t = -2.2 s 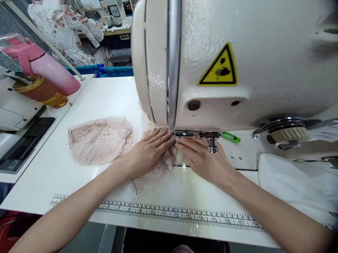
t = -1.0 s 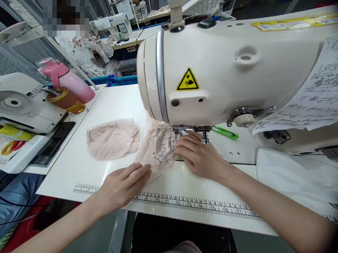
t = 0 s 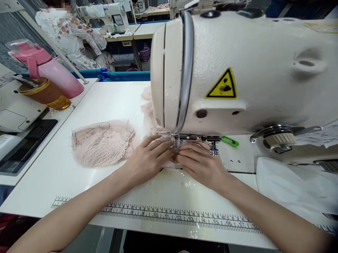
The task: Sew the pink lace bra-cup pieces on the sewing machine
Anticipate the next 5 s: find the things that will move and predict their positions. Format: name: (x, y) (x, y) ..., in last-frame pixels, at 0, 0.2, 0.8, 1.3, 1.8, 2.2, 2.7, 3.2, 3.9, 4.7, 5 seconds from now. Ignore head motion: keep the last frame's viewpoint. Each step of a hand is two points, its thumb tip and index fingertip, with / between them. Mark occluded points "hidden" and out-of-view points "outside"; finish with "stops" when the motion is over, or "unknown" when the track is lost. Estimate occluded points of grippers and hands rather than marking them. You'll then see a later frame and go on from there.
pink lace bra-cup piece: (162, 139) (161, 138) (160, 138) (160, 137) (160, 137) (159, 137) (159, 136) (158, 136) (157, 134) (156, 130) (156, 128)
left hand: (166, 154)/(174, 152) (169, 159)/(177, 147) (160, 155)/(175, 147) (161, 156)/(175, 145) (166, 158)/(175, 143) (168, 159)/(176, 144) (169, 158)/(176, 144) (163, 159)/(175, 148) (165, 157)/(173, 145) (169, 159)/(175, 146) (169, 159)/(175, 146)
right hand: (182, 156)/(177, 161) (181, 157)/(175, 161) (178, 159)/(171, 161) (178, 158)/(169, 160) (184, 154)/(175, 157) (186, 151)/(179, 153) (188, 148)/(182, 148) (185, 151)/(177, 153) (184, 153)/(176, 155) (185, 150)/(180, 149) (186, 148)/(181, 146)

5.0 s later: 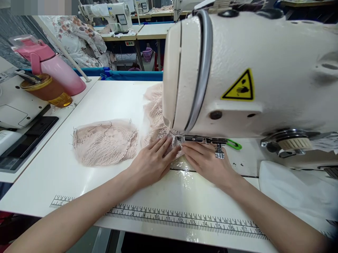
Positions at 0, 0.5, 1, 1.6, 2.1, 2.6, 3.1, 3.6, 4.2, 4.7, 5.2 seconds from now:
pink lace bra-cup piece: (158, 128) (158, 129) (159, 132) (162, 135) (160, 135) (160, 134) (160, 135) (165, 143) stops
left hand: (171, 160)/(178, 147) (171, 157)/(179, 145) (167, 155)/(176, 149) (159, 159)/(166, 160) (167, 158)/(162, 167) (169, 159)/(162, 167) (171, 164)/(172, 160) (170, 170)/(180, 147) (166, 167)/(179, 148) (165, 166)/(179, 147) (170, 165)/(179, 144)

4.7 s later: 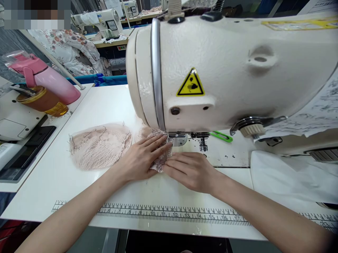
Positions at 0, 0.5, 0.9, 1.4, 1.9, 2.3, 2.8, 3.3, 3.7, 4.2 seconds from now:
pink lace bra-cup piece: (156, 141) (156, 141) (157, 140) (155, 139) (153, 136) (150, 132) (150, 131) (148, 125) (147, 122) (145, 124)
left hand: (159, 164)/(171, 144) (163, 163)/(171, 142) (164, 162)/(172, 143) (165, 161)/(174, 144) (159, 158)/(168, 149) (158, 154)/(166, 145) (160, 154)/(167, 143) (162, 154)/(169, 144) (163, 151)/(169, 141) (165, 153)/(169, 142)
right hand: (168, 166)/(165, 168) (173, 161)/(169, 164) (181, 153)/(175, 159) (184, 150)/(178, 155) (179, 154)/(170, 159) (178, 152)/(168, 156) (183, 148)/(173, 151) (182, 145)/(176, 146) (178, 142)/(173, 142) (175, 152)/(174, 147)

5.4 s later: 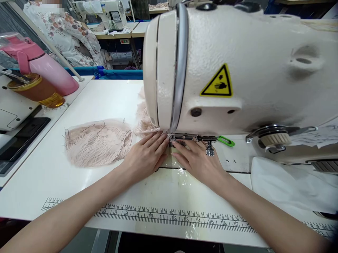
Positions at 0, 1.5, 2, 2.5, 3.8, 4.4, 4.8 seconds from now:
pink lace bra-cup piece: (98, 143) (101, 141) (105, 140) outside (165, 176) (164, 174) (163, 174)
left hand: (167, 152)/(169, 140) (106, 152)/(106, 150) (97, 154)/(103, 155) outside (169, 171)/(176, 145) (169, 168)/(176, 144) (169, 168)/(176, 144)
right hand: (175, 152)/(175, 141) (188, 148)/(181, 150) (187, 147)/(184, 149) (188, 147)/(185, 151) (191, 150)/(175, 143) (192, 152)/(176, 141) (195, 151)/(176, 142)

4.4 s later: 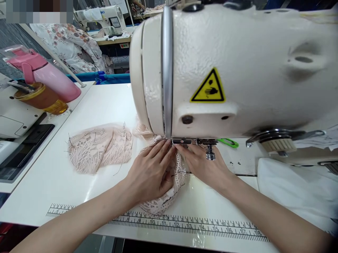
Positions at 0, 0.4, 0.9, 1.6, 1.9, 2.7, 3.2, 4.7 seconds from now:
pink lace bra-cup piece: (165, 179) (163, 178) (162, 176) (157, 163) (159, 156) (157, 146) (155, 148) (153, 144)
left hand: (170, 172)/(176, 147) (169, 172)/(176, 147) (169, 169)/(176, 148) (148, 207)/(157, 200) (168, 190)/(166, 176) (165, 169)/(171, 168) (158, 171)/(169, 168) (154, 166)/(166, 162)
right hand: (193, 154)/(176, 144) (196, 154)/(176, 145) (192, 152)/(182, 152) (183, 179)/(181, 176) (184, 175)/(184, 176) (182, 167)/(177, 169) (183, 164)/(175, 168) (178, 162)/(170, 164)

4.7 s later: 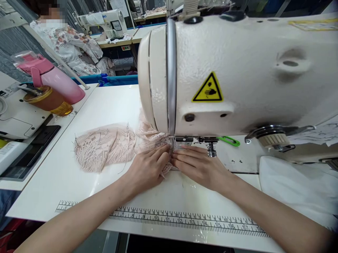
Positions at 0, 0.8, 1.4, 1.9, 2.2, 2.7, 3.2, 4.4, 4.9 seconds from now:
pink lace bra-cup piece: (156, 143) (155, 140) (156, 138) (156, 137) (155, 137) (154, 136) (153, 135) (153, 131) (153, 131)
left hand: (158, 164)/(169, 160) (161, 158)/(169, 152) (168, 159)/(175, 146) (169, 157)/(177, 146) (168, 158)/(177, 151) (165, 156)/(173, 147) (160, 157)/(172, 147) (171, 163)/(175, 145) (170, 160)/(178, 148)
right hand: (181, 161)/(173, 162) (183, 155)/(174, 155) (191, 150)/(180, 150) (186, 148)/(179, 147) (191, 149)/(180, 147) (180, 155)/(172, 157) (181, 155)/(173, 159) (187, 149)/(179, 149) (189, 149)/(180, 148)

